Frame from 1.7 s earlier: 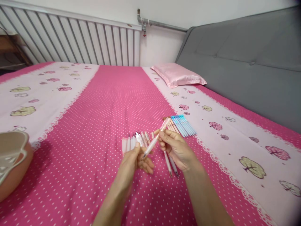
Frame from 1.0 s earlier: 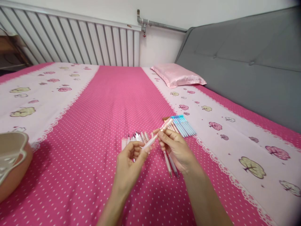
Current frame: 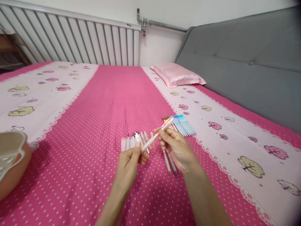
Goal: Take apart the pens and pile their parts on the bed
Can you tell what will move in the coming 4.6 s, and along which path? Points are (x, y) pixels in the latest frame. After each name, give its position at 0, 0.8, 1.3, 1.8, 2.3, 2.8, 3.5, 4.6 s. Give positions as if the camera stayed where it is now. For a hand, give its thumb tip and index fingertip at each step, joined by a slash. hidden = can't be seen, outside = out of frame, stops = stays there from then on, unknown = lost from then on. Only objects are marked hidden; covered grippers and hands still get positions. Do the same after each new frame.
pale pink patterned pen: (158, 134) (162, 132) (179, 127) (147, 134) (146, 137) (142, 139) (143, 139) (145, 142)
pale lilac-pink pen: (172, 163) (172, 163) (172, 163) (172, 163) (172, 163) (172, 163) hidden (169, 154)
left hand: (141, 144)/(147, 159) (139, 142)/(145, 163) (132, 141)/(136, 154) (129, 145)/(130, 151) (134, 148)/(132, 151) (136, 148)/(131, 148) (134, 149)/(128, 146) (140, 148)/(136, 149)
right hand: (160, 131)/(156, 131) (173, 123)/(168, 124) (185, 119)/(181, 121) (142, 138)/(139, 139) (140, 141)/(138, 143) (139, 146)/(135, 147) (141, 145)/(145, 151) (172, 155)/(173, 160)

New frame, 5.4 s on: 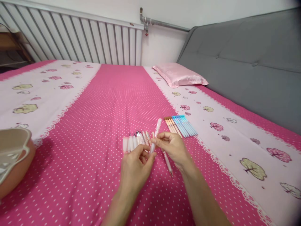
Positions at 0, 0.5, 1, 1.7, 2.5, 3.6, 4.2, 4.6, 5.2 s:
pale lilac-pink pen: (156, 136) (157, 138) (159, 133) (159, 132) (161, 132) (157, 132) (152, 139) stops
left hand: (154, 153)/(151, 153) (149, 146)/(157, 153) (147, 146)/(151, 158) (144, 143)/(148, 155) (143, 141)/(147, 158) (136, 143)/(136, 150) (139, 143)/(138, 150) (143, 143)/(141, 148) (146, 147)/(142, 148)
right hand: (152, 141)/(156, 140) (157, 136)/(151, 135) (160, 133)/(156, 131) (161, 132)/(157, 130) (167, 126)/(164, 127) (155, 136)/(155, 140) (154, 142)/(157, 148) (149, 140)/(148, 145) (157, 135)/(156, 137)

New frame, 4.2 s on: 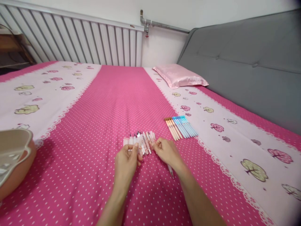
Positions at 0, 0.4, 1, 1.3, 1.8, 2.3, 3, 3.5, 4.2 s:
pale pink pen: (170, 169) (170, 169) (170, 169) (167, 159) (163, 154) (154, 137) (161, 135) stops
left hand: (140, 144)/(138, 151) (143, 144)/(142, 148) (147, 148)/(143, 148) (148, 148)/(144, 150) (156, 154)/(154, 156) (154, 154)/(150, 154) (155, 151)/(148, 143) (154, 149)/(149, 143) (153, 148)/(149, 147)
right hand: (154, 143)/(157, 149) (149, 140)/(149, 146) (157, 136)/(156, 138) (161, 147)/(165, 148) (159, 143)/(161, 146) (150, 139)/(153, 139) (158, 136)/(154, 134) stops

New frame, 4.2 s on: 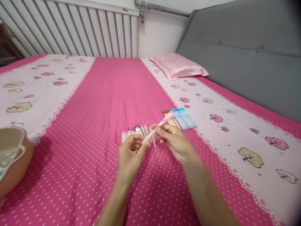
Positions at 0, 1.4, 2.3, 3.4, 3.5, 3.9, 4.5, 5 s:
pale pink pen: (157, 129) (165, 127) (154, 125) (156, 133) (156, 133) (156, 133) (156, 133) hidden
bunch of peach pens with brown tops: (172, 121) (172, 121) (172, 121) (172, 121) (172, 121) (169, 121) (167, 121) (140, 142)
left hand: (150, 141)/(146, 141) (136, 134)/(141, 149) (121, 141)/(118, 144) (124, 140)/(116, 142) (124, 139)/(116, 142) (125, 140)/(118, 141) (125, 139)/(119, 137) (132, 141)/(136, 135)
right hand: (156, 129)/(152, 128) (180, 114)/(178, 116) (150, 131)/(150, 133) (172, 128)/(177, 123) (172, 128)/(178, 124) (172, 129)/(177, 125) (177, 129)/(176, 127) (159, 141)/(153, 141)

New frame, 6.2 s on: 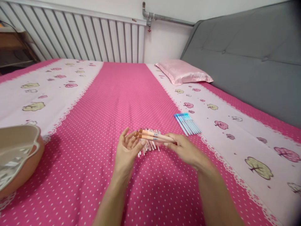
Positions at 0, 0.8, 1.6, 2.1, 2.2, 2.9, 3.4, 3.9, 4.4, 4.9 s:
bunch of peach pens with brown tops: (156, 137) (155, 144) (168, 139) (173, 140) (173, 140) (176, 139) (175, 139) (176, 139) (175, 139) (183, 136)
peach pen: hidden hidden (158, 137) (159, 137) (158, 138) (158, 133) (159, 134) (160, 132) (161, 132) (151, 136)
left hand: (145, 141)/(131, 126) (159, 148)/(162, 148) (159, 149)/(164, 148) (154, 145)/(157, 150) (151, 143)/(157, 151) (152, 143)/(152, 145) (153, 145)/(153, 146) (153, 144)/(149, 140) (149, 141)/(148, 143) (141, 138)/(145, 152)
right hand: (167, 143)/(161, 143) (154, 139)/(150, 141) (156, 135)/(159, 140) (161, 130)/(161, 134) (161, 130)/(160, 132) (166, 127)/(164, 125) (164, 128)/(166, 132) (165, 128)/(163, 125) (165, 127)/(162, 126) (174, 123)/(174, 122)

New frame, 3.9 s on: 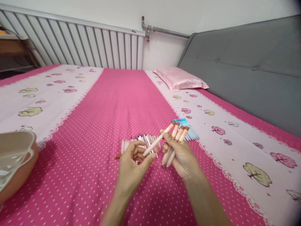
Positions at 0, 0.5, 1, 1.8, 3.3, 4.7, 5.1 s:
bunch of peach pens with brown tops: (174, 146) (173, 146) (181, 143) (182, 142) (173, 147) (164, 147) (169, 148)
peach pen: (159, 139) (159, 139) (149, 143) (123, 141) (121, 146) stops
left hand: (152, 151)/(148, 147) (148, 147)/(147, 150) (140, 144)/(144, 160) (121, 144)/(122, 154) (123, 149)/(118, 158) (161, 161)/(159, 162) (153, 154)/(154, 157)
right hand: (164, 134)/(162, 131) (164, 133)/(161, 132) (173, 130)/(172, 128) (175, 131)/(177, 130) (165, 143)/(168, 145) (158, 139)/(155, 137) (159, 137)/(160, 142)

